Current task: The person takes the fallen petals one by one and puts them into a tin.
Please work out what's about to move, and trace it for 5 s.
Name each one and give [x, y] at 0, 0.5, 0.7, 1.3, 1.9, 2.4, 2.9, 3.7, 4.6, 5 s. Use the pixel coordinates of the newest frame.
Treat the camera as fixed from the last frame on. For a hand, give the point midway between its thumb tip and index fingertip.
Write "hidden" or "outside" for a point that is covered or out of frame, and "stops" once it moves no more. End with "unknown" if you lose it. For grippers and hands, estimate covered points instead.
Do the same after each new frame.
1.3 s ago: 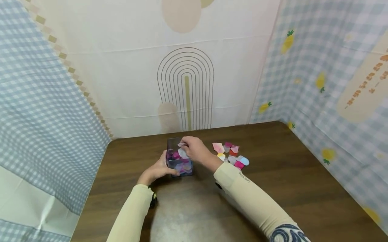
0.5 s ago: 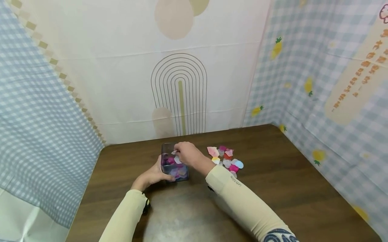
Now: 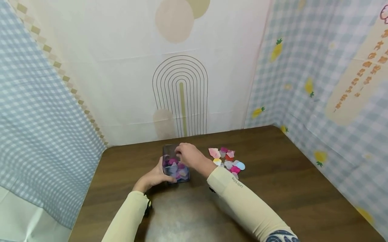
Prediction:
right hand: [177, 154] [179, 154] [179, 154] [178, 154] [179, 149] [201, 145] [234, 155] [242, 166] [242, 160] [243, 159]

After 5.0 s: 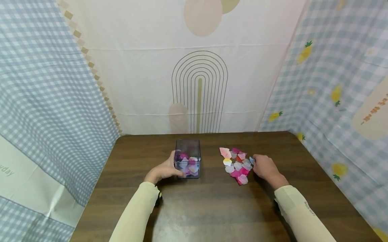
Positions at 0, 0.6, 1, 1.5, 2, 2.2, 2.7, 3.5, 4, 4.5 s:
light blue petal: [252, 161] [255, 154] [243, 150] [219, 156] [213, 154] [205, 151] [191, 148] [190, 153] [189, 153] [190, 156]
right hand: [254, 163] [256, 156] [245, 152] [224, 156] [215, 154] [208, 151] [194, 148] [191, 151] stops

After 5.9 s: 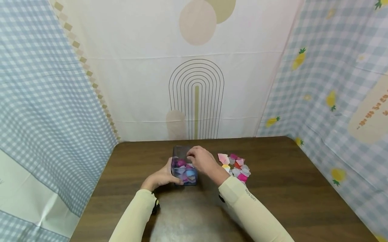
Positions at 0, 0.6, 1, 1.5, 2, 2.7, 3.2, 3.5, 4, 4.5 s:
magenta petal: [243, 177] [243, 177] [243, 177] [243, 177] [243, 177] [243, 177] [245, 177] [245, 177] [239, 166] hidden
right hand: [189, 157] [199, 153] [221, 160] [248, 171] [250, 175] [241, 179] [244, 180] [244, 180] [243, 172] unknown

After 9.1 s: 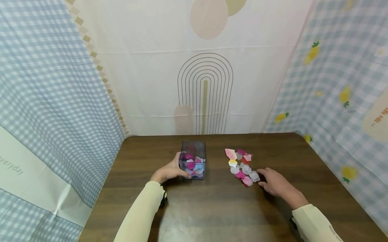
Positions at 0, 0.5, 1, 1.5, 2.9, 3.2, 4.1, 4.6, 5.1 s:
pale lavender-gray petal: [255, 176] [255, 178] [255, 179] [258, 177] [210, 144] [193, 148] [194, 157] hidden hidden
right hand: [258, 178] [255, 178] [260, 181] [262, 180] [212, 148] [196, 151] stops

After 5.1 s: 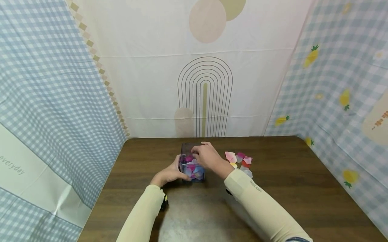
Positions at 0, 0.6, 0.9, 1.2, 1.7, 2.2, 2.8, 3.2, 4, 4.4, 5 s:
yellow and white petal: [233, 165] [233, 165] [233, 165] [233, 165] [233, 165] [231, 165] [229, 165] [230, 165] [226, 153] [203, 151] [196, 153]
right hand: [194, 154] [210, 148] [240, 159] [250, 167] [238, 169] [233, 171] [234, 168] [235, 168] [229, 154] [207, 151] [199, 153]

